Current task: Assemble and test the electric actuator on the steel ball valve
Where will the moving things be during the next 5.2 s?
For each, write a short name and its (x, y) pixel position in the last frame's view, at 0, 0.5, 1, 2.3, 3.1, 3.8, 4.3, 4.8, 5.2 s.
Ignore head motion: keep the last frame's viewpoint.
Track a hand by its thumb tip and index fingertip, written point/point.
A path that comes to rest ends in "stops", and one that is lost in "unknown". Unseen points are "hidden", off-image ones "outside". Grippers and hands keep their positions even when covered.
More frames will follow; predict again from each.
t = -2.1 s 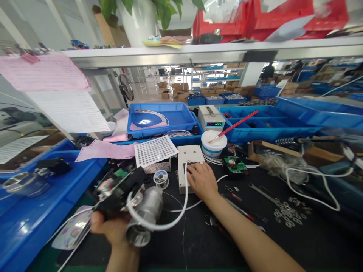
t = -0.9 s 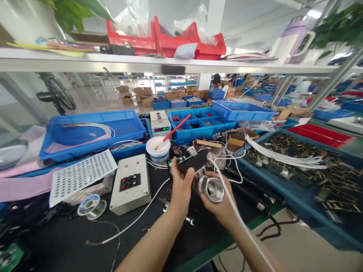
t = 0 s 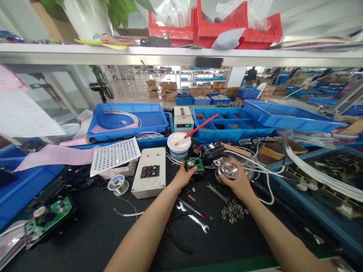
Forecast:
steel valve with black actuator and white cable: (226, 167) (224, 170) (219, 171) stops
open actuator with green circuit board and white cable: (195, 166) (180, 165) (91, 255) (142, 225) stops
left hand: (196, 167)/(191, 163) (171, 167)/(174, 163) (75, 250)/(92, 225) (105, 186)/(118, 178) (136, 165)/(137, 169) (139, 159)/(142, 162) (143, 167)/(146, 168) (145, 166)/(149, 165) (147, 164)/(150, 165)
right hand: (222, 174)/(227, 164) (220, 179)/(222, 167) (221, 175)/(230, 161) (156, 181)/(158, 178) (141, 161)/(143, 159) (146, 160)/(146, 164) (145, 177)/(145, 172) (150, 172)/(149, 164) (151, 173)/(149, 167)

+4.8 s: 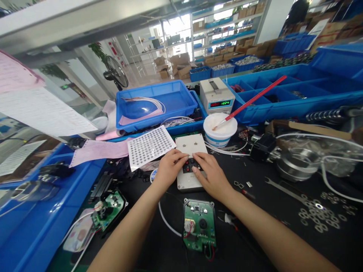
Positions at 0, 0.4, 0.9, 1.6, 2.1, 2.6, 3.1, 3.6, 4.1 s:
red and black cutting pliers: (234, 225) (234, 225) (234, 225) (234, 225) (234, 225) (234, 225) (229, 215) (213, 210) (240, 183)
left hand: (186, 157)/(189, 157) (188, 156)/(191, 157) (191, 157)/(192, 159) (195, 157)/(193, 160) (188, 167)/(186, 156) (204, 249)/(186, 211) (201, 250)/(178, 210) (197, 250)/(177, 210) (196, 250)/(178, 211)
right hand: (195, 166)/(191, 156) (198, 167)/(192, 160) (198, 168)/(193, 158) (202, 167)/(197, 163) (228, 184)/(223, 174) (249, 238)/(242, 212) (235, 219)/(222, 199) (216, 215)/(203, 200) (242, 196)/(233, 177)

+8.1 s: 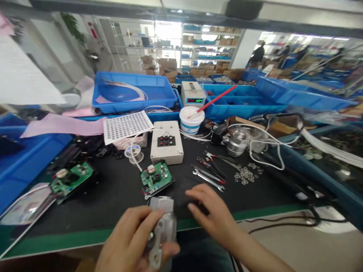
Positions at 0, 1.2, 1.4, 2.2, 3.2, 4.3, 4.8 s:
red and black cutting pliers: (214, 160) (214, 160) (214, 160) (214, 160) (214, 160) (223, 157) (202, 182)
right hand: (192, 201)/(186, 192) (196, 184)/(192, 185) (196, 186)/(191, 186) (203, 195)/(190, 186) (200, 183)/(195, 176) (225, 162)/(221, 154) (221, 189)/(205, 180)

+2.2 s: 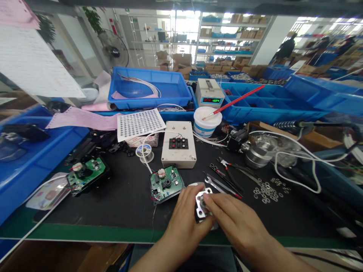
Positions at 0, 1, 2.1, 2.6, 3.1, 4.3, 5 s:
red and black cutting pliers: (229, 168) (229, 168) (242, 168) (221, 200) (224, 200) (225, 198) (223, 168)
left hand: (209, 214)/(206, 188) (207, 193)/(206, 187) (216, 214)/(207, 188) (211, 215)/(202, 185) (211, 215)/(201, 183) (213, 216)/(200, 180) (213, 218)/(205, 189)
right hand: (222, 217)/(205, 201) (217, 198)/(210, 189) (245, 175)/(240, 164) (246, 215)/(226, 199) (248, 215)/(228, 198) (242, 209)/(225, 192) (193, 134)/(191, 128)

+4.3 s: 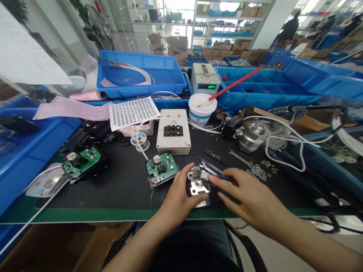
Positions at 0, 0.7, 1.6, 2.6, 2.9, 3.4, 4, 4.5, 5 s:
red and black cutting pliers: (216, 178) (220, 152) stops
steel ball valve with square flange: (199, 185) (197, 186) (197, 187) (198, 190) (196, 193) (189, 192) stops
left hand: (204, 194)/(194, 164) (204, 195)/(198, 171) (205, 199)/(198, 173) (198, 199)/(196, 178) (195, 200)/(197, 183) (165, 187)/(145, 159) (163, 187)/(150, 157) stops
right hand: (230, 185)/(215, 172) (188, 120)/(186, 115) (167, 113)/(169, 110) (170, 170)/(165, 166) (170, 169)/(168, 163) (167, 171)/(165, 166) (167, 173)/(166, 168) (169, 172)/(164, 167) (179, 170)/(177, 160)

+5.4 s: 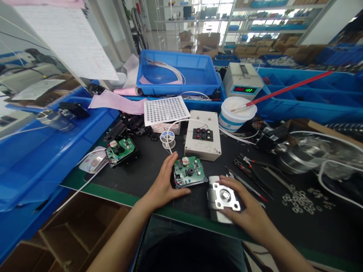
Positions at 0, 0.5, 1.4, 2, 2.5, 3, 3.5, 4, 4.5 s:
open actuator with green circuit board and white cable: (189, 172) (188, 170) (200, 176) (202, 178) stops
steel ball valve with square flange: (223, 199) (222, 198) (200, 203) (204, 208) stops
left hand: (189, 190)/(178, 154) (182, 178)/(176, 152) (195, 202)/(186, 151) (197, 206)/(190, 154) (201, 205)/(192, 149) (201, 207)/(190, 151) (197, 206)/(187, 153) (198, 207)/(188, 152) (200, 209)/(190, 153)
right hand: (222, 203)/(218, 184) (221, 205)/(223, 175) (193, 191)/(199, 162) (210, 206)/(216, 154) (209, 203)/(215, 155) (218, 209)/(213, 157) (199, 109)/(198, 116) (221, 109)/(213, 110) (210, 200)/(212, 155)

